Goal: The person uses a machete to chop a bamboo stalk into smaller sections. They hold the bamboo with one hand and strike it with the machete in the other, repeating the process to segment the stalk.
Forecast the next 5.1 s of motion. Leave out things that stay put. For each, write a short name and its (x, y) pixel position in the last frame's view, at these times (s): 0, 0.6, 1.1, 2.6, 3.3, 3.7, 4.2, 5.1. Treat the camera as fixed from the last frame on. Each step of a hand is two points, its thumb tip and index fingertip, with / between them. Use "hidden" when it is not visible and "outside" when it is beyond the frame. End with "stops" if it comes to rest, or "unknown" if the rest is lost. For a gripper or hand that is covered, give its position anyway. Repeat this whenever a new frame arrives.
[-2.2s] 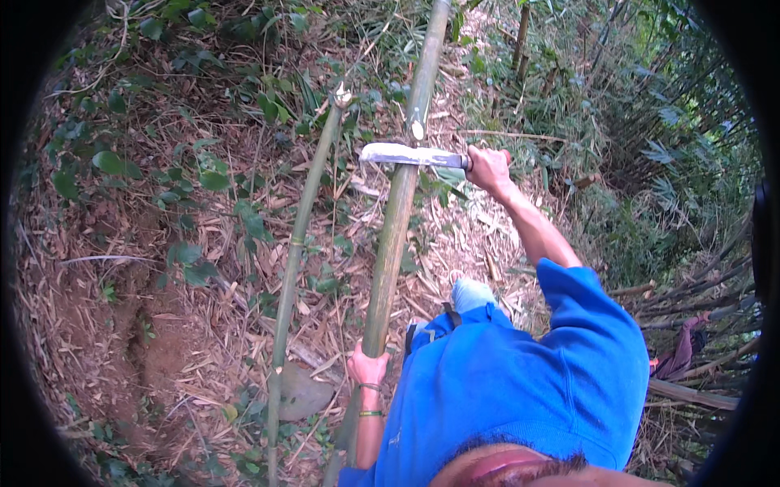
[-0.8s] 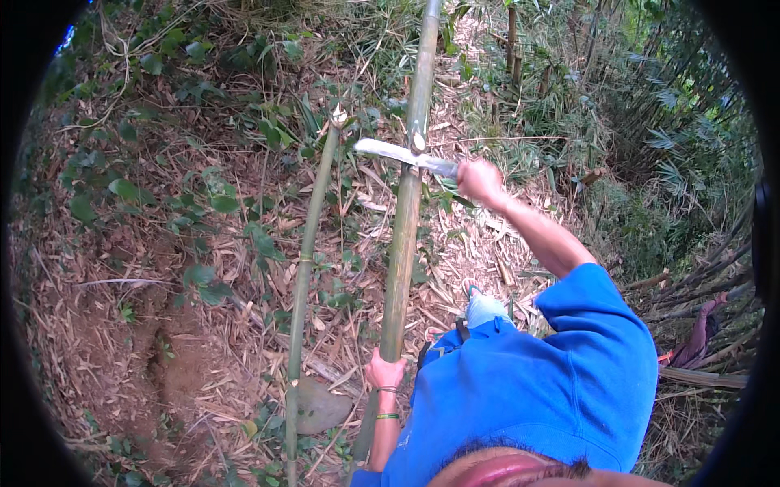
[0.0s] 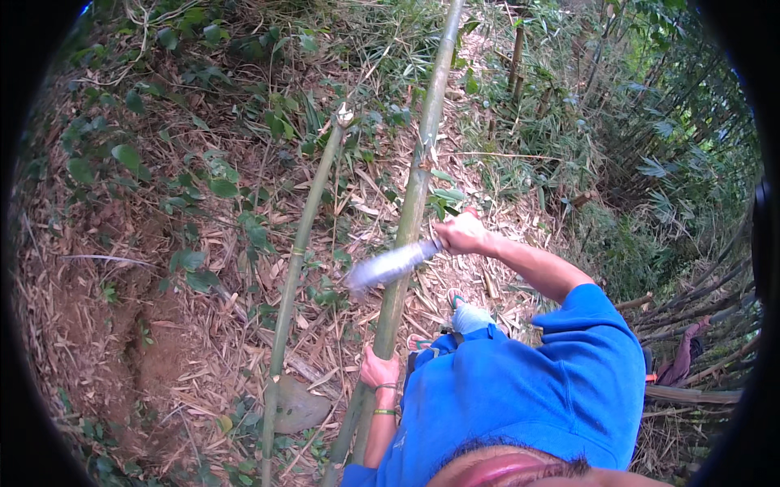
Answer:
steel machete with reddish handle: (409, 256) (406, 232) (441, 162) (425, 261) (419, 223) (438, 162) (405, 232) (422, 185)
long thick green bamboo stalk: (409, 225) (405, 219) (406, 216) (386, 213) (406, 214) (407, 219) (407, 222) (411, 227)
left hand: (395, 356)/(374, 350) (389, 356)/(369, 352) (388, 353)/(366, 344) (376, 362)/(364, 347) (390, 359)/(376, 344) (395, 364)/(379, 353) (395, 356)/(374, 345) (397, 355)/(375, 347)
right hand: (449, 230)/(450, 233) (449, 234)/(451, 232) (471, 200)/(476, 199) (452, 218)/(454, 214) (457, 199)/(459, 196) (471, 195)/(471, 193) (454, 223)/(453, 223) (451, 204)/(462, 202)

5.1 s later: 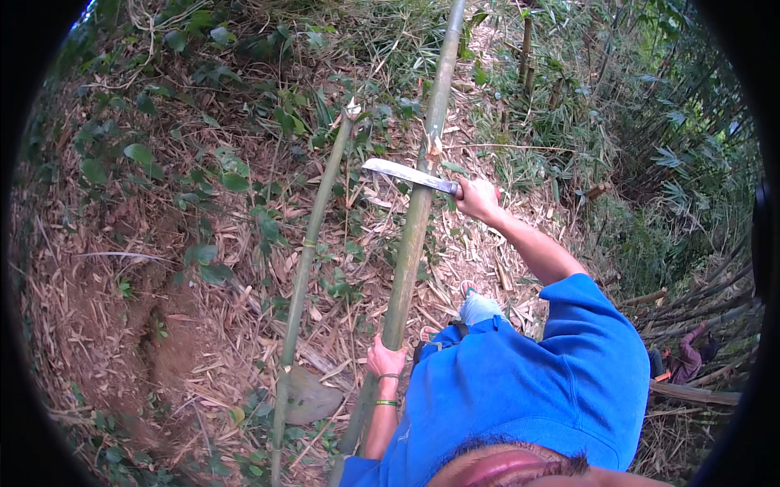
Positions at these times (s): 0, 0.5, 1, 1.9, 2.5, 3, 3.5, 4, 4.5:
steel machete with reddish handle: (424, 179) (431, 165) (418, 258) (414, 178) (446, 162) (421, 257) (436, 160) (442, 174) (431, 157)
right hand: (454, 196)/(465, 195) (466, 185)/(469, 186) (453, 216)/(453, 213) (450, 201)/(453, 204) (480, 185)/(481, 186) (456, 205)/(458, 204) (465, 192)/(469, 192) (476, 185)/(480, 182) (464, 178)/(467, 179)

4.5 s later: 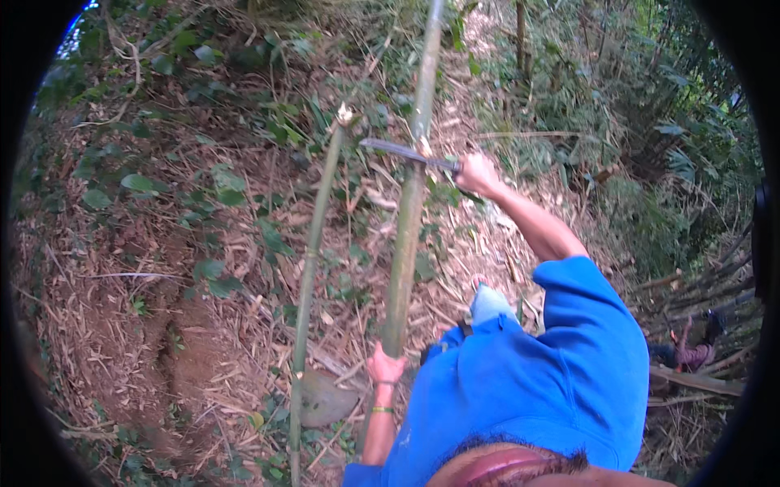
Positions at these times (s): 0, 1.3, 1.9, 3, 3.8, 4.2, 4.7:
steel machete with reddish handle: (422, 157) (426, 160) (424, 186) (411, 191) (470, 131) (410, 227) (419, 199)
long thick green bamboo stalk: (408, 219) (402, 217) (407, 220) (397, 223) (410, 229) (394, 230) (404, 228)
right hand: (458, 177)/(461, 176) (460, 195)/(459, 192) (473, 184)/(474, 183) (457, 202)/(459, 202) (484, 162)/(489, 166) (450, 221)/(456, 216) (456, 184)/(461, 180)

